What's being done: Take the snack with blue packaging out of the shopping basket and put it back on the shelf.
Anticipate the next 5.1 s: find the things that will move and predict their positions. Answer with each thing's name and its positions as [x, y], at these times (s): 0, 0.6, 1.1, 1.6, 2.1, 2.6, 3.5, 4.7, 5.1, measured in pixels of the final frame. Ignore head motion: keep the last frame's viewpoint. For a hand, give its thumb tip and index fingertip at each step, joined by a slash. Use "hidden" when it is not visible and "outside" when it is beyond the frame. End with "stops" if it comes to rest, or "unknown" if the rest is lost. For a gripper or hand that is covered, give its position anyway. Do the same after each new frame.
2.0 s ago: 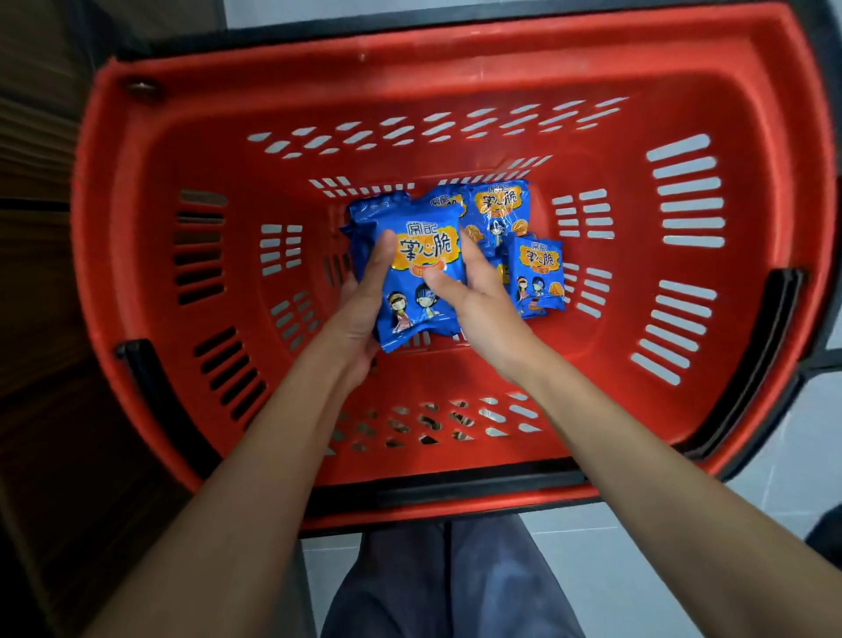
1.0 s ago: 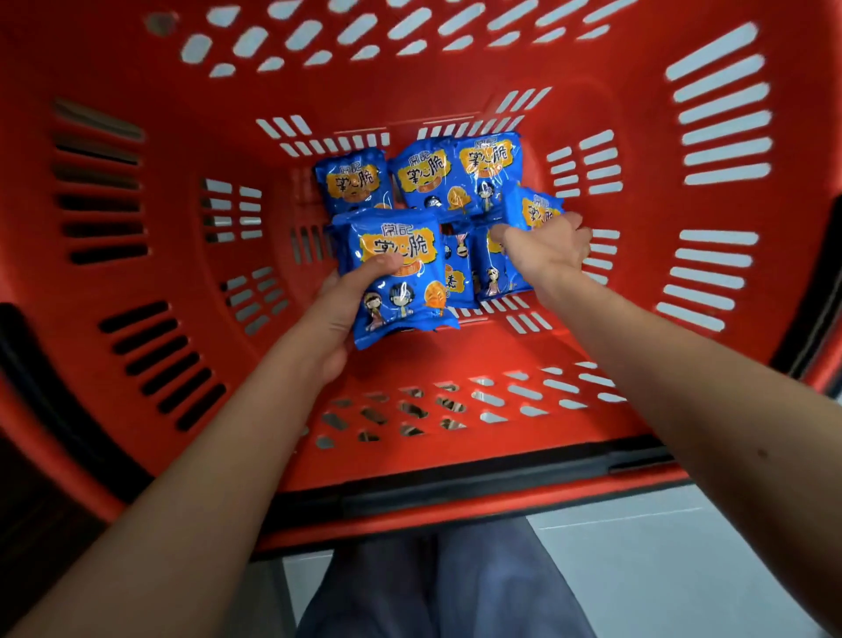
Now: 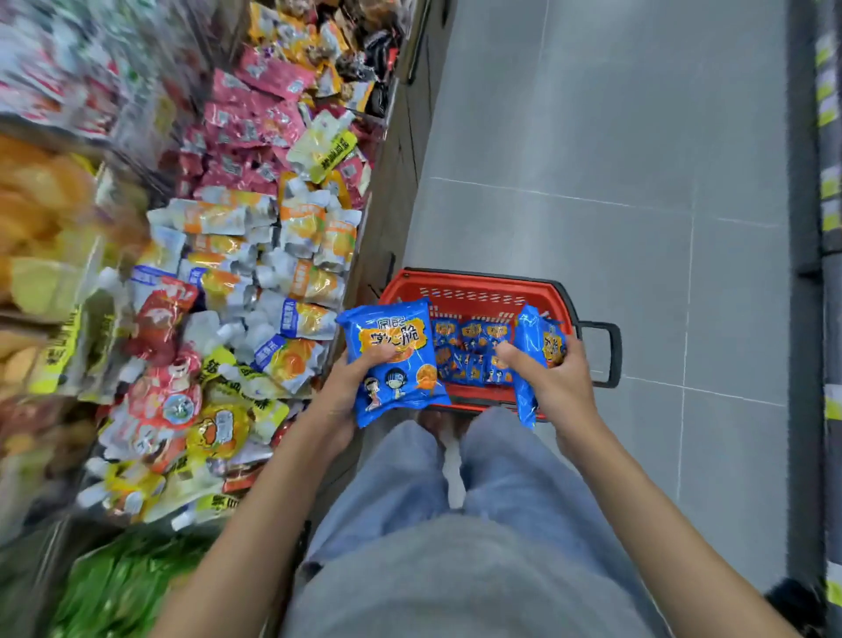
blue snack packet: [393, 359] outside outside outside outside outside outside outside outside
blue snack packet: [537, 355] [448, 518] outside outside outside outside outside stops
left hand: [398, 354]/[400, 346] outside outside outside outside outside outside outside outside
right hand: [495, 350]/[534, 336] [417, 534]/[434, 484] outside outside outside outside outside outside outside

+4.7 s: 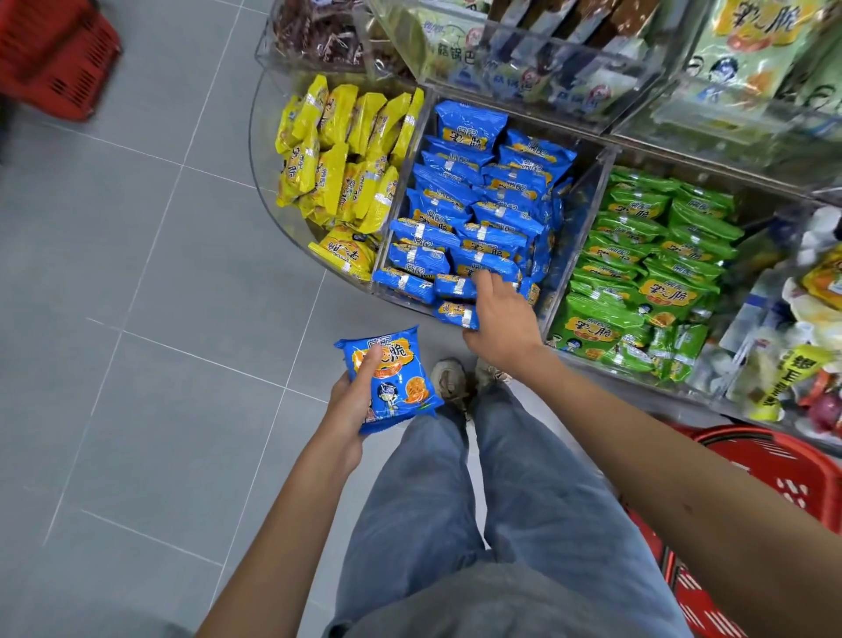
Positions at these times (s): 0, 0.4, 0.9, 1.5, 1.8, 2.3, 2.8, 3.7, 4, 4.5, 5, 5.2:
blue snack packet: [463, 316] [464, 304] [460, 299] [458, 308] [484, 314] [468, 299] stops
blue snack packet: [389, 376] [392, 374] [390, 370] [407, 364] [419, 345] [396, 339] [375, 291] [439, 267] [481, 264] [599, 202] [586, 204] [579, 195]
blue snack packet: hidden hidden hidden hidden hidden hidden hidden hidden [434, 270] [466, 208] [469, 201] [462, 204]
left hand: [380, 347]/[389, 360] [382, 344]/[392, 359] [382, 338]/[391, 352] [401, 331]/[409, 347] [423, 306]/[428, 327] [397, 297]/[409, 316] [367, 238]/[379, 260] [455, 208]/[445, 235] [472, 200]/[487, 230] [473, 182]/[451, 188] [469, 184]/[461, 188] [469, 181]/[448, 192]
right hand: [465, 327]/[473, 277] [467, 310]/[486, 263] [454, 311]/[476, 258] [465, 321]/[457, 269] [481, 326]/[476, 275] [488, 321]/[480, 305] [480, 323]/[476, 307] [486, 261]/[492, 253] [496, 236]/[513, 237] [609, 182]/[645, 192] [573, 200]/[624, 179] [569, 186]/[612, 173]

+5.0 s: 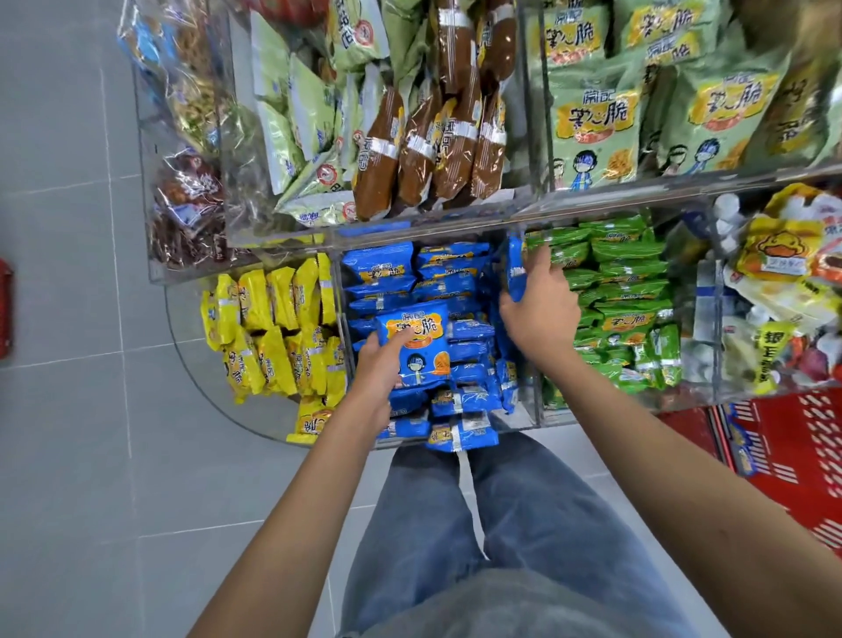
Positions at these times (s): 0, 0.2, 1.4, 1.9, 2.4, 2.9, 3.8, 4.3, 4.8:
blue snack packet: [462, 435] [462, 435] [462, 435] [462, 435] [462, 435] [462, 435] [463, 418] [460, 413] [456, 421]
blue snack packet: [516, 264] [506, 256] [490, 264] stops
blue snack packet: [416, 345] [411, 343] [525, 270] [494, 255] [489, 255] [504, 252] [506, 269] stops
left hand: [408, 327]/[403, 334] [406, 324]/[391, 329] [454, 306]/[452, 254] [449, 306]/[443, 255] [450, 296]/[460, 250] [449, 299]/[459, 256] [439, 435]/[438, 409] [445, 408]/[439, 404] [442, 437]/[433, 405]
right hand: [507, 291]/[541, 254] [496, 275]/[527, 248] [515, 280]/[542, 281] [487, 265]/[517, 257] [480, 266]/[502, 265] [489, 296]/[490, 259] [464, 424]/[481, 378] [459, 409]/[479, 375] [479, 428]/[502, 386]

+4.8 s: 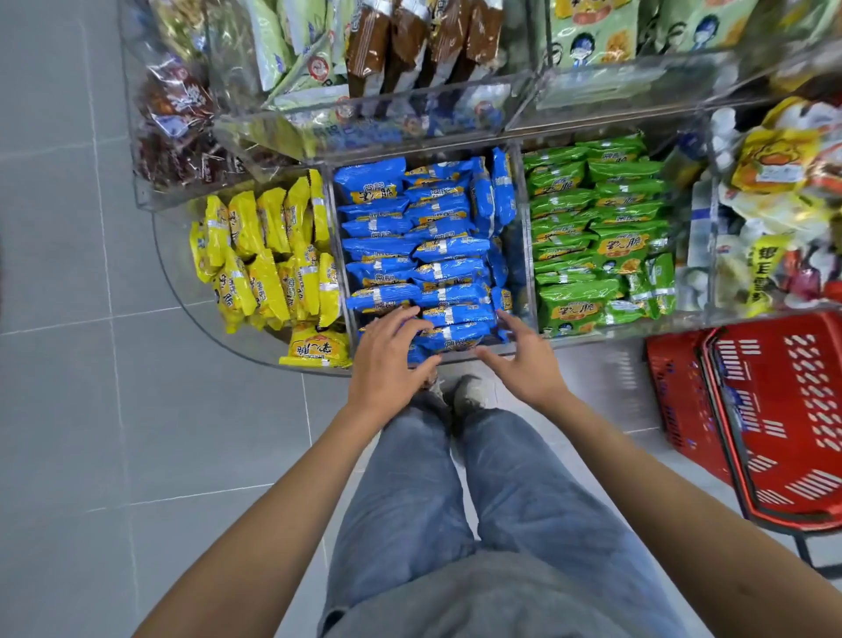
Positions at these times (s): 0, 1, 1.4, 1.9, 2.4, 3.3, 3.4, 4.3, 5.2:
blue snack packet: hidden hidden hidden [689, 380] [689, 380] [700, 377] [711, 376] [688, 379] [720, 370]
blue snack packet: hidden hidden hidden [701, 435] [701, 435] [701, 435] [701, 435] [697, 434] [711, 389]
left hand: [437, 354]/[428, 323] [490, 465]/[483, 438] [759, 513]/[743, 482] outside/[828, 398] [822, 343]/[825, 327] [735, 356]/[744, 342] [742, 366]/[752, 352] [697, 375]/[688, 373] [735, 382]/[713, 387]
right hand: [474, 347]/[497, 310] [622, 575]/[630, 551] outside outside [817, 415]/[806, 415] [693, 379]/[705, 391] [706, 380]/[718, 392] [691, 418]/[697, 448] [720, 396]/[707, 400]

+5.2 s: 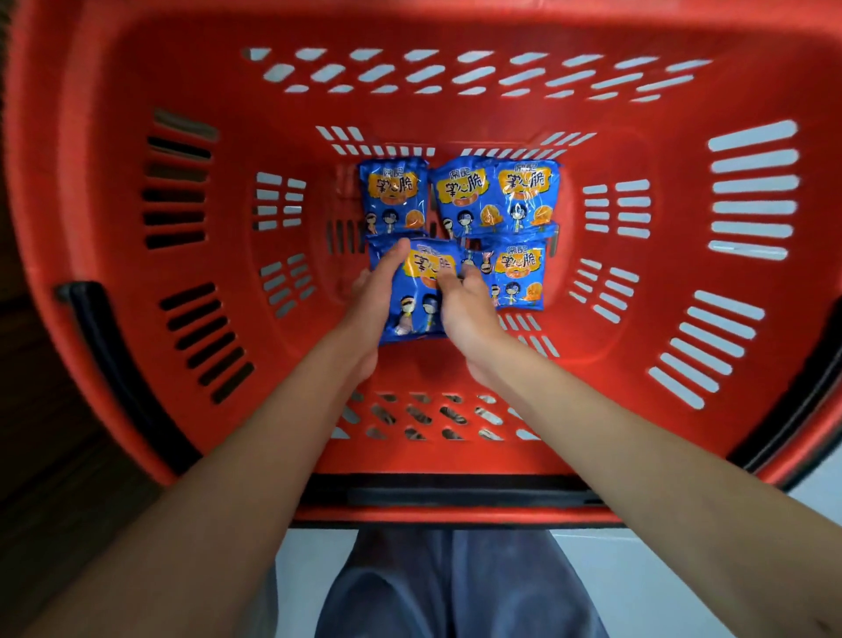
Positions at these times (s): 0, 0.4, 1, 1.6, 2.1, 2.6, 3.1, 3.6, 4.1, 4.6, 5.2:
blue snack packet: [420, 287] [354, 280] [351, 283] [361, 283] [351, 319] hidden hidden hidden hidden hidden hidden
blue snack packet: [479, 263] [425, 273] [426, 274] [461, 242] [368, 252] [363, 293] [354, 276] [357, 287] hidden hidden hidden
blue snack packet: hidden hidden hidden [421, 312] [421, 312] [421, 312] [429, 284] [453, 285] hidden hidden hidden
left hand: [410, 242]/[421, 261] [374, 264]/[354, 268] [371, 266]/[351, 271] [373, 261]/[353, 272] [347, 231]/[370, 243] [386, 284]/[379, 274] [383, 266]/[363, 271] [381, 278]/[368, 273] unknown
right hand: [444, 266]/[455, 262] [425, 271]/[456, 240] [437, 280]/[456, 242] [474, 258]/[502, 203] [396, 266]/[400, 231] [411, 277]/[410, 284] [436, 276]/[481, 264] [439, 265]/[477, 246] unknown

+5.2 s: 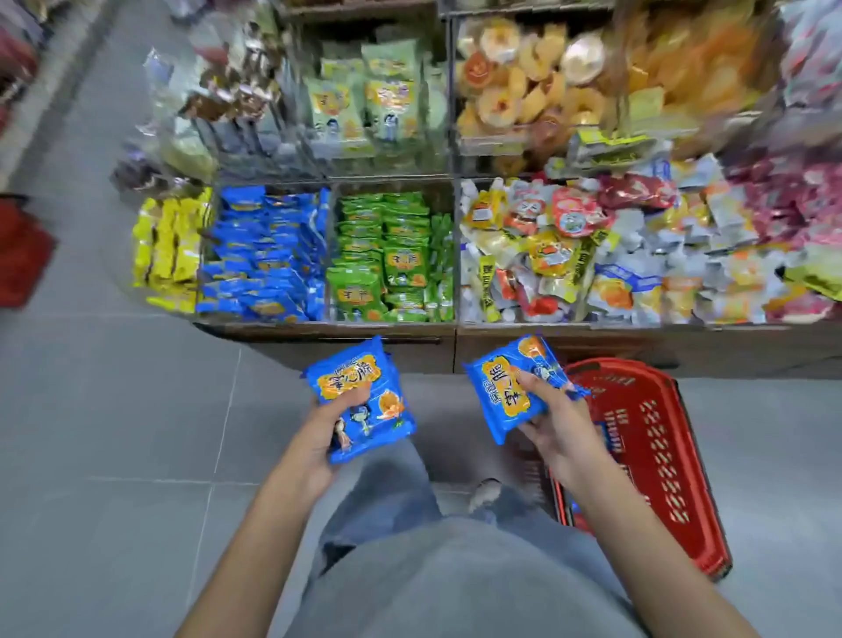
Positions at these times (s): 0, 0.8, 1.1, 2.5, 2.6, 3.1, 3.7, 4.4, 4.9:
blue snack packet: [360, 397] [197, 266] [204, 238] [184, 237] [183, 240] [198, 250] [214, 232] [252, 224] [303, 214]
blue snack packet: [520, 384] [206, 195] [208, 165] [244, 180] [243, 186] [239, 195] [174, 142] stops
left hand: [374, 395]/[375, 381] [196, 251]/[214, 263] [207, 227]/[222, 236] [185, 226]/[204, 237] [186, 230]/[202, 239] [195, 234]/[217, 252] [211, 214]/[234, 233] [213, 213]/[229, 239] [211, 229]/[225, 248]
right hand: [514, 380]/[514, 366] [294, 244]/[307, 233] [289, 232]/[297, 221] [305, 242]/[309, 237] [303, 243]/[307, 241] [280, 245]/[307, 234] [224, 219]/[244, 215] [251, 218]/[271, 212] [302, 229]/[307, 221]

